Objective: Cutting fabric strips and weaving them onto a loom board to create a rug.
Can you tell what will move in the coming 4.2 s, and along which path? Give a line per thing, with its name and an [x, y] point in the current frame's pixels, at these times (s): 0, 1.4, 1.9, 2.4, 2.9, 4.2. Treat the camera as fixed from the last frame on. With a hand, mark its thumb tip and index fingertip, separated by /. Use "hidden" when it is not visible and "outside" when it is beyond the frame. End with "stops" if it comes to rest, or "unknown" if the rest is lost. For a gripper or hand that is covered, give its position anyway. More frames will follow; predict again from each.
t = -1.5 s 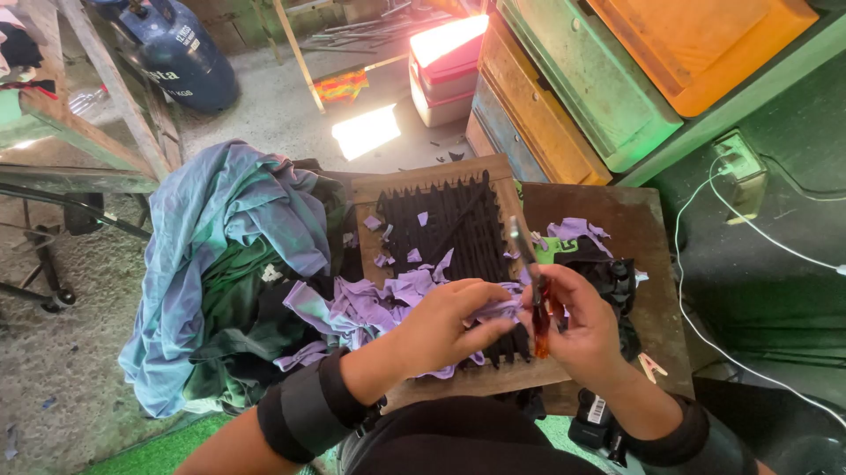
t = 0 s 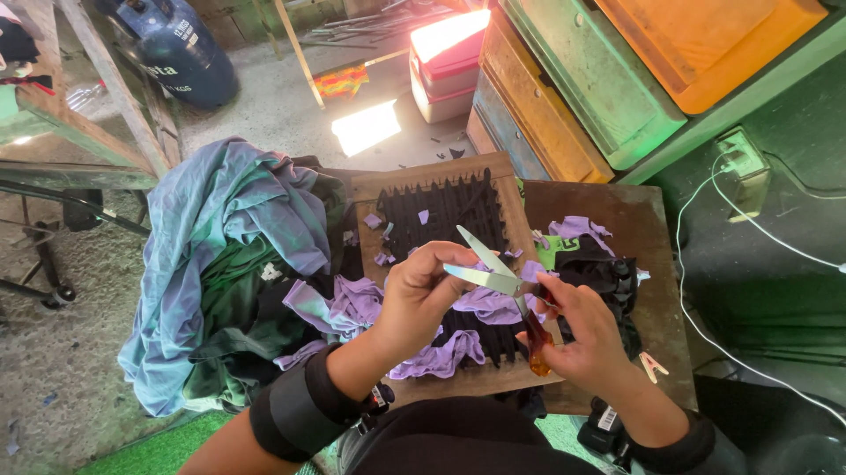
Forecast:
orange-handled scissors: [516, 293] [520, 290] [563, 285] [542, 298] [515, 312] [520, 308]
long purple fabric strip: [478, 298] [497, 302] [503, 305] [486, 291] [482, 295] [477, 300]
left hand: [467, 275]/[470, 264] [509, 327]/[501, 326] [509, 344]/[505, 328] [471, 290]/[478, 288] [466, 298]/[467, 283] [464, 301]/[462, 291]
right hand: [519, 338]/[540, 274] [513, 340]/[520, 279] [536, 324]/[548, 275] [534, 350]/[538, 282] [518, 359]/[522, 294] [517, 364]/[523, 298]

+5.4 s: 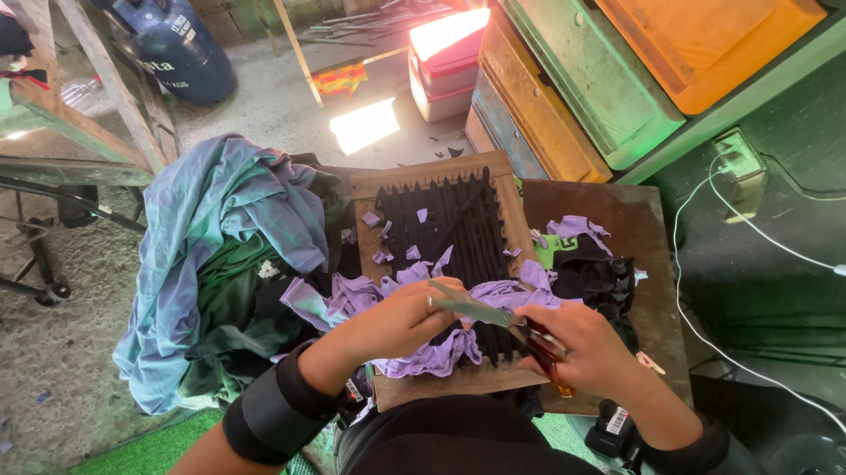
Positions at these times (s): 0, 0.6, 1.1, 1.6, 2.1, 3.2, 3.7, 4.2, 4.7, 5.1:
orange-handled scissors: [513, 326] [545, 291] [540, 293] [492, 334] [480, 341] stops
long purple fabric strip: [473, 297] [437, 284] [422, 269] [466, 301] [463, 319] [479, 318] [466, 339] [503, 324] [469, 316] [485, 304]
left hand: [459, 317]/[471, 321] [418, 267]/[424, 252] [407, 272]/[415, 246] [453, 321]/[452, 316] [384, 306]/[404, 325] [398, 347]/[391, 315] [382, 352]/[393, 313] [472, 328]/[471, 319] [423, 353]/[431, 305] [462, 332]/[450, 338]
right hand: [523, 369]/[520, 314] [554, 332]/[559, 287] [554, 332]/[558, 313] [511, 350]/[499, 309] [558, 309]/[540, 301] [586, 324]/[581, 308] [547, 338]/[541, 333] [550, 323]/[530, 309] [527, 332]/[513, 318] [518, 311]/[511, 299]

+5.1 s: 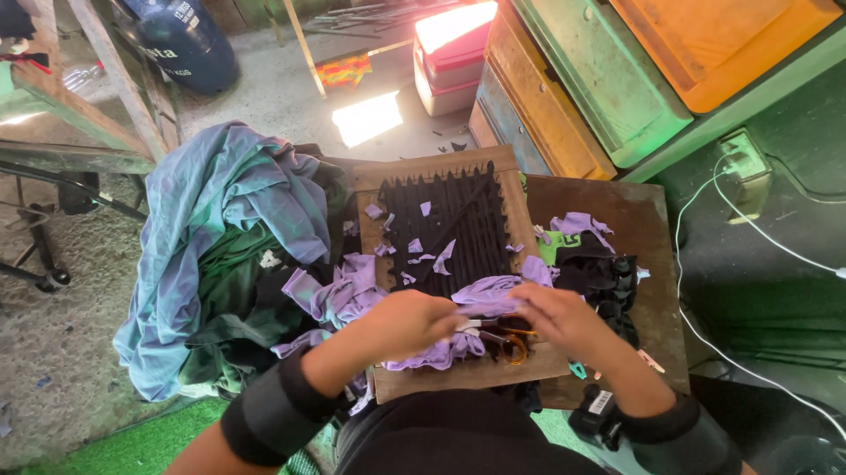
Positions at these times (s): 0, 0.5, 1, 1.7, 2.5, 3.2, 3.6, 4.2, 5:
long purple fabric strip: [485, 302] [451, 296] [508, 301] [472, 269] [462, 280] [416, 245] [463, 282] [488, 318] [487, 289]
left hand: [462, 330]/[450, 336] [441, 321]/[445, 310] [493, 308]/[504, 294] [469, 291]/[474, 274] [436, 289]/[450, 270] [284, 238]/[275, 210] [426, 321]/[419, 313] [473, 362]/[467, 343] [474, 313]/[469, 304]
right hand: [518, 310]/[511, 298] [529, 302]/[529, 293] [537, 314]/[532, 307] [507, 320]/[501, 307] [548, 316]/[535, 313] [579, 289]/[570, 286] [558, 307]/[545, 302] [571, 297]/[561, 291] [538, 311]/[525, 275]

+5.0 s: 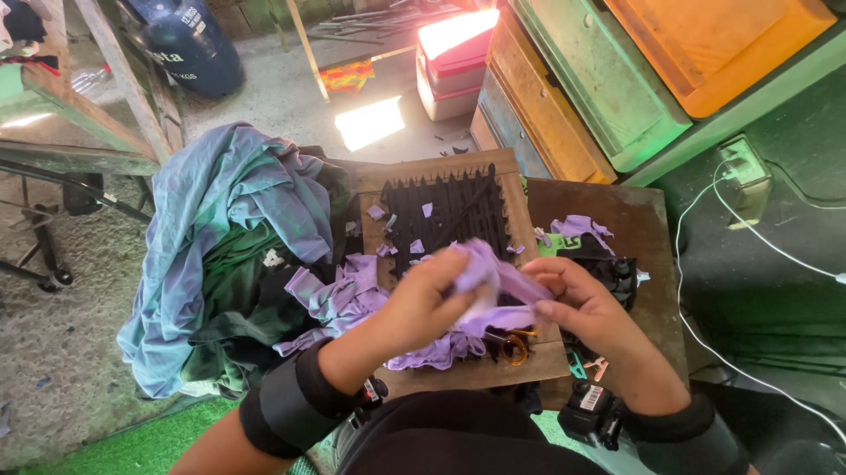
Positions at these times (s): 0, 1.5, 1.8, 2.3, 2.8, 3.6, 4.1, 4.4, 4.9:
long purple fabric strip: [492, 284] [481, 289] [479, 284] [494, 307] [501, 317] [484, 300] [491, 310] [489, 303] [505, 302]
left hand: [478, 307]/[474, 298] [484, 322]/[498, 320] [473, 310]/[480, 308] [476, 343]/[493, 332] [465, 361]/[469, 353] [415, 352]/[412, 350] [457, 340]/[480, 329] [460, 327]/[471, 318] [484, 335]/[499, 300]
right hand: [542, 308]/[529, 272] [523, 340]/[504, 284] [494, 326]/[484, 308] [540, 287]/[507, 290] [533, 319]/[518, 330] [506, 333]/[503, 341] [510, 327]/[493, 331] [519, 313]/[504, 320] [526, 309]/[506, 309]

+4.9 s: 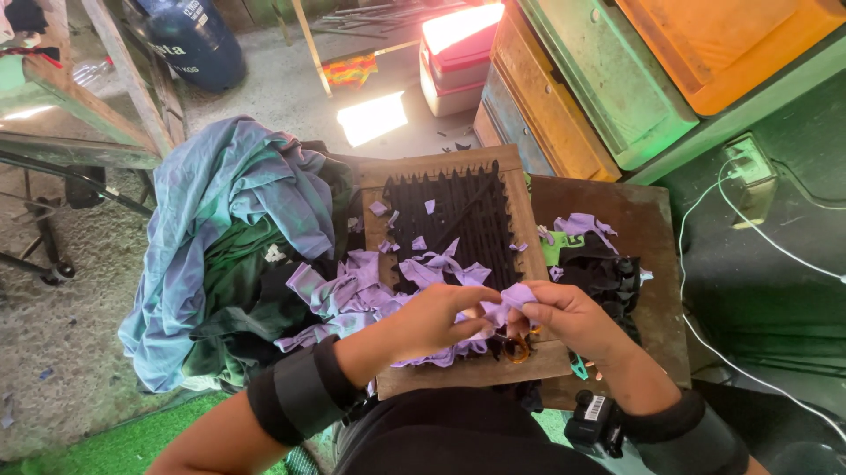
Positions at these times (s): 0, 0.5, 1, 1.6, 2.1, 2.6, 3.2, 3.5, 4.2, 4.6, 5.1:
long purple fabric strip: [505, 302] [507, 301] [497, 297] [493, 305] [500, 302] [516, 313] [494, 279] [499, 278] [498, 288] [509, 285] [512, 290]
left hand: [484, 335]/[499, 299] [493, 307]/[497, 300] [497, 313]/[506, 286] [489, 311]/[502, 292] [483, 306]/[488, 294] [486, 337]/[491, 327] [498, 295]/[489, 292] [492, 291]/[483, 288] [491, 345]/[513, 334] [502, 321]/[511, 309] [511, 320]/[522, 294]
right hand: [526, 309]/[506, 309] [515, 295]/[500, 302] [508, 309]/[494, 319] [505, 309]/[493, 302] [522, 302]/[525, 298] [519, 289]/[520, 291] [504, 306]/[505, 288] [498, 314]/[505, 304] [521, 326]/[514, 316] [509, 330]/[505, 312] [523, 314]/[517, 304]

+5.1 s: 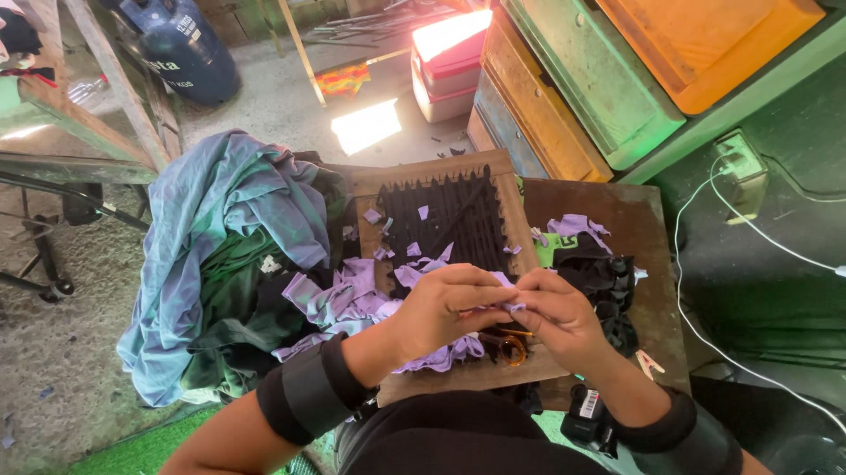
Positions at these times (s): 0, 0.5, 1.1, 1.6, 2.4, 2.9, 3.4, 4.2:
long purple fabric strip: [505, 290] [499, 289] [511, 298] [512, 293] [535, 301] [525, 299] [511, 299] [515, 311]
left hand: [505, 321]/[515, 294] [497, 317]/[496, 305] [496, 314]/[490, 306] [490, 316]/[511, 290] [508, 308]/[523, 294] [505, 307]/[514, 291] [497, 308]/[504, 298] [492, 312]/[488, 301]
right hand: [517, 315]/[511, 305] [513, 312]/[511, 303] [511, 302]/[515, 297] [516, 304]/[515, 299] [542, 307]/[535, 301] [542, 308]/[529, 299] [520, 307]/[521, 302] [519, 324]/[532, 306]

